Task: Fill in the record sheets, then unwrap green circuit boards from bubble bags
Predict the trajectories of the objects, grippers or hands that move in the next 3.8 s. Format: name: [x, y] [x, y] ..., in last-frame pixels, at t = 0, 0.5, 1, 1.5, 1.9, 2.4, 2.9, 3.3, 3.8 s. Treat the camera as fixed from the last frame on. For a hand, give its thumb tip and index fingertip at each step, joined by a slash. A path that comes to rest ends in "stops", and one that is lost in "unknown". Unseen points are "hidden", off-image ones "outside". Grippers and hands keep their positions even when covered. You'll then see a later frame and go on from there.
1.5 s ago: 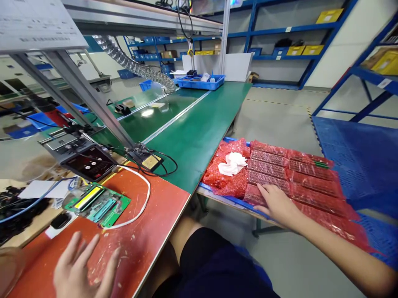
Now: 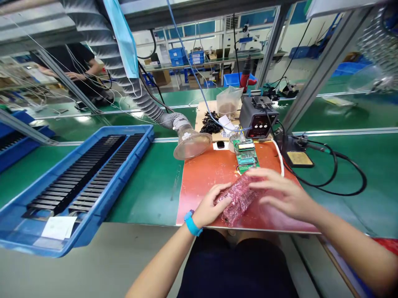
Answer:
pink bubble bag: [238, 199] [242, 203] [245, 203] [253, 213] [272, 213] [312, 219] [281, 232] [258, 214] [258, 211]
stack of green circuit boards: hidden hidden hidden hidden [260, 202] [248, 213] [243, 209] [195, 190] [195, 188]
left hand: [230, 197]/[231, 183] [232, 199]/[231, 182] [237, 203]/[234, 186] [251, 175]/[247, 171] [246, 176]/[240, 168] [244, 207]/[241, 187] [243, 197]/[236, 183] [196, 183]/[193, 177] [233, 222]/[238, 219]
right hand: [257, 196]/[245, 188] [246, 181]/[246, 184] [250, 184]/[253, 187] [235, 206]/[249, 196] [299, 196]/[285, 206] [348, 190]/[342, 198] [274, 219]/[267, 207] [274, 211]/[279, 216] [261, 210]/[255, 203]

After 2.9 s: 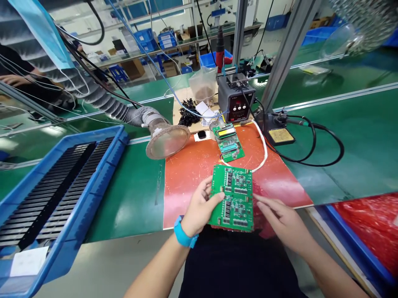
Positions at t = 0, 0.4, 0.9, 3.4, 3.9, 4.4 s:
pink bubble bag: [264, 222] [244, 204] [241, 204] outside stops
stack of green circuit boards: [232, 198] [184, 188] stops
left hand: [223, 191]/[217, 177] [177, 184]/[175, 177] [218, 218]/[223, 213] unknown
right hand: [260, 205]/[253, 193] [260, 196]/[265, 200] [245, 200]/[239, 193] outside outside outside

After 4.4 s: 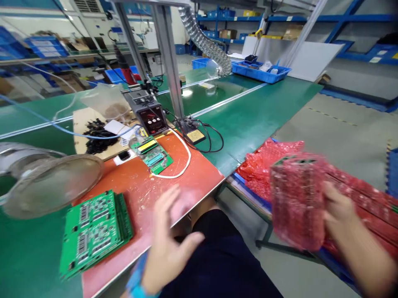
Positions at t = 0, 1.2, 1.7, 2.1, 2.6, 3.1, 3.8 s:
pink bubble bag: [298, 201] [184, 216] [181, 217] [180, 207] [156, 202] [155, 234] [152, 227]
stack of green circuit boards: hidden hidden hidden [169, 206] [200, 190] [199, 189] [209, 191]
left hand: [211, 233]/[190, 189] [183, 205]/[170, 196] [187, 204]/[164, 208] [141, 191]/[151, 203] [125, 164]/[136, 186] [175, 209]/[177, 200] [189, 192]/[183, 188]
right hand: [317, 184]/[304, 183] [169, 173]/[171, 176] [158, 178]/[166, 181] [178, 178]/[180, 171] [204, 188]/[199, 172] [201, 186]/[200, 177] [220, 190]/[214, 181]

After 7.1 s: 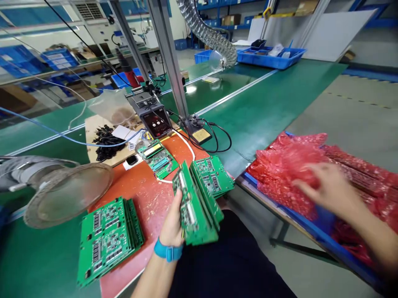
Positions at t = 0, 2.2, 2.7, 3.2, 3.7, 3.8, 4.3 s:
pink bubble bag: [297, 166] [288, 177] [288, 177] hidden hidden hidden hidden
stack of green circuit boards: [197, 204] [218, 166] stops
pink bubble bag: hidden hidden [184, 258] [179, 218] [171, 236] [171, 237] [167, 238]
left hand: [186, 191]/[195, 188] [202, 173]/[192, 168] [171, 250]/[159, 203] [170, 195]/[165, 182] [169, 220]/[156, 216] [173, 226]/[156, 219] [167, 220]/[151, 244]

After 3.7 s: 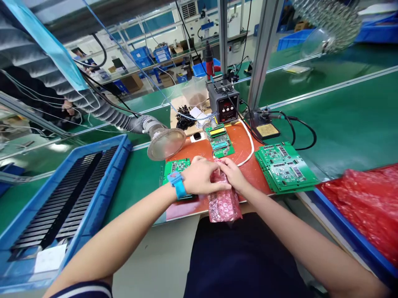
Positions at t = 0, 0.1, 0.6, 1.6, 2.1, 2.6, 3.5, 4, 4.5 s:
pink bubble bag: [224, 199] [224, 200] [220, 199] [225, 199] [211, 220] [207, 197] [233, 183] [238, 193] [239, 200]
stack of green circuit boards: hidden hidden hidden [238, 215] [235, 196] [234, 196] [268, 224] outside [337, 139]
left hand: [229, 185]/[217, 179] [231, 191]/[216, 181] [229, 185]/[212, 195] [243, 150]/[235, 167] [212, 196]/[210, 188] [217, 211]/[220, 195] [232, 202]/[242, 190] [220, 184]/[230, 182] [230, 192]/[230, 188]
right hand: [219, 163]/[218, 166] [217, 162]/[218, 165] [212, 159]/[216, 163] [238, 200]/[235, 176] [244, 195]/[243, 177] [231, 197]/[236, 183] [281, 219]/[268, 189] outside [336, 133]/[340, 140]

